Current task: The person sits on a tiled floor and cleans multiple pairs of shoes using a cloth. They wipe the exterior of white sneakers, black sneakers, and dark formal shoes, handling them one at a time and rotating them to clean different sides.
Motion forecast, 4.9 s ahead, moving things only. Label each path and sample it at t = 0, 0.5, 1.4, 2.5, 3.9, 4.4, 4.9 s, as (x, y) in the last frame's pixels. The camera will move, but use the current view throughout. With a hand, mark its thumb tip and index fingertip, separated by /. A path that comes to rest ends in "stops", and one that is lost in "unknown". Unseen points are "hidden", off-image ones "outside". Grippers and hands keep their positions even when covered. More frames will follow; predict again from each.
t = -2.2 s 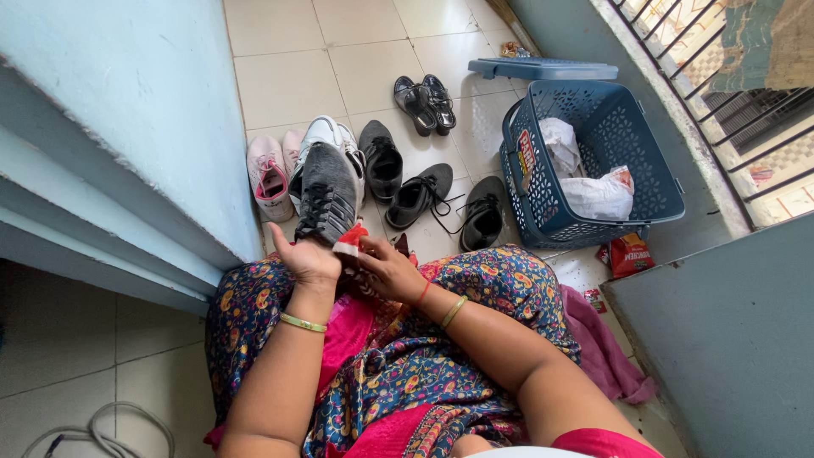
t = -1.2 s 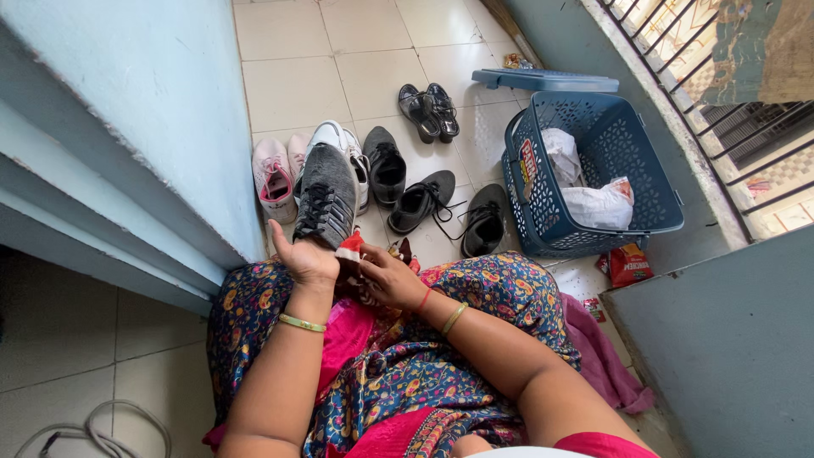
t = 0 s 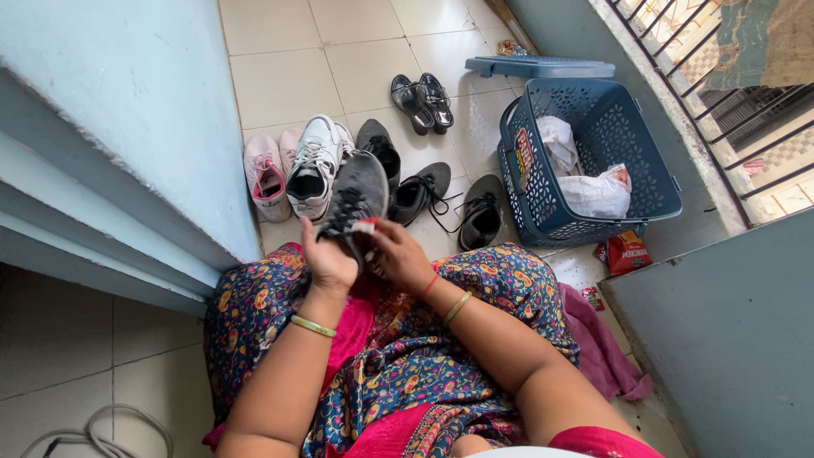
dark grey sneaker with side stripes: (355, 204) (362, 211) (364, 212) (358, 208) (359, 239) (356, 241) (351, 240)
red, white and brown patterned cloth: (366, 237) (384, 214) (392, 207) (377, 220) (411, 200) (401, 205) (380, 224)
left hand: (301, 216)/(346, 198) (308, 213)/(357, 198) (311, 216)/(360, 199) (304, 214)/(351, 197) (390, 255)/(390, 251) (386, 252)/(386, 245) (384, 254)/(385, 250)
right hand: (381, 251)/(364, 228) (391, 241)/(383, 214) (399, 232)/(391, 205) (390, 245)/(373, 219) (423, 214)/(417, 191) (414, 219)/(406, 198) (391, 246)/(377, 232)

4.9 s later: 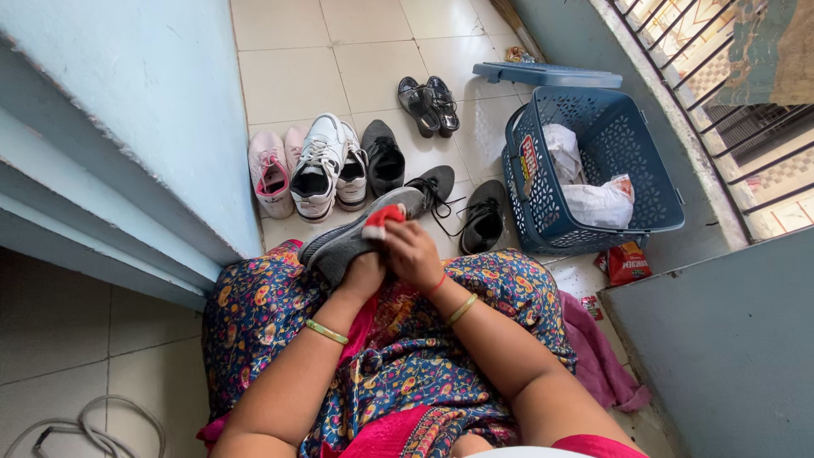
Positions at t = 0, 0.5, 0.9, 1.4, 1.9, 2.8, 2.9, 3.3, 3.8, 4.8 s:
dark grey sneaker with side stripes: (352, 239) (351, 240) (358, 233) (371, 228) (366, 196) (360, 200) (358, 194) (379, 217) (359, 215) (369, 230)
red, white and brown patterned cloth: (383, 224) (386, 222) (421, 200) (409, 201) (379, 225) (381, 222) (370, 234) (414, 197) (398, 204) (399, 214)
left hand: (384, 254)/(386, 250) (386, 256)/(386, 255) (381, 250)/(380, 249) (385, 247)/(390, 244) (305, 215)/(352, 195) (282, 217)/(344, 195) (280, 218)/(338, 196) (322, 217)/(377, 208) (314, 217)/(359, 204) (376, 240)/(400, 253)
right hand: (393, 247)/(379, 232) (393, 251)/(377, 231) (427, 215)/(426, 190) (415, 224)/(411, 198) (388, 252)/(374, 224) (387, 250)/(375, 228) (379, 265)/(366, 247) (402, 225)/(412, 199) (385, 238)/(390, 209) (401, 234)/(396, 209)

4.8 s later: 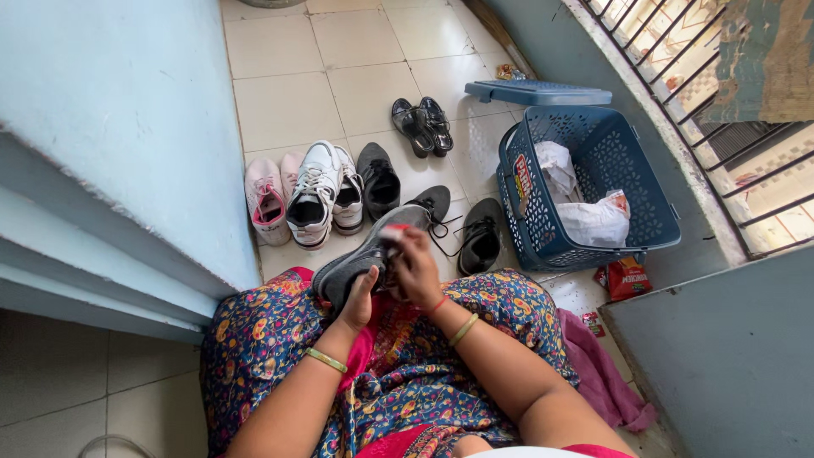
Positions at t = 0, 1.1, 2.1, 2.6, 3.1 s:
dark grey sneaker with side stripes: (365, 256) (399, 240) (409, 272) (406, 222) (411, 235)
red, white and brown patterned cloth: (394, 240) (401, 261) (424, 262) (426, 279) (458, 183)
left hand: (373, 266)/(397, 277) (343, 269)/(384, 263) (364, 257)/(408, 254) (348, 225)/(396, 213) (359, 231)/(408, 220)
right hand: (397, 260)/(391, 236) (400, 296)/(394, 267) (433, 288)/(428, 266) (416, 314)/(418, 286) (449, 210)/(452, 186)

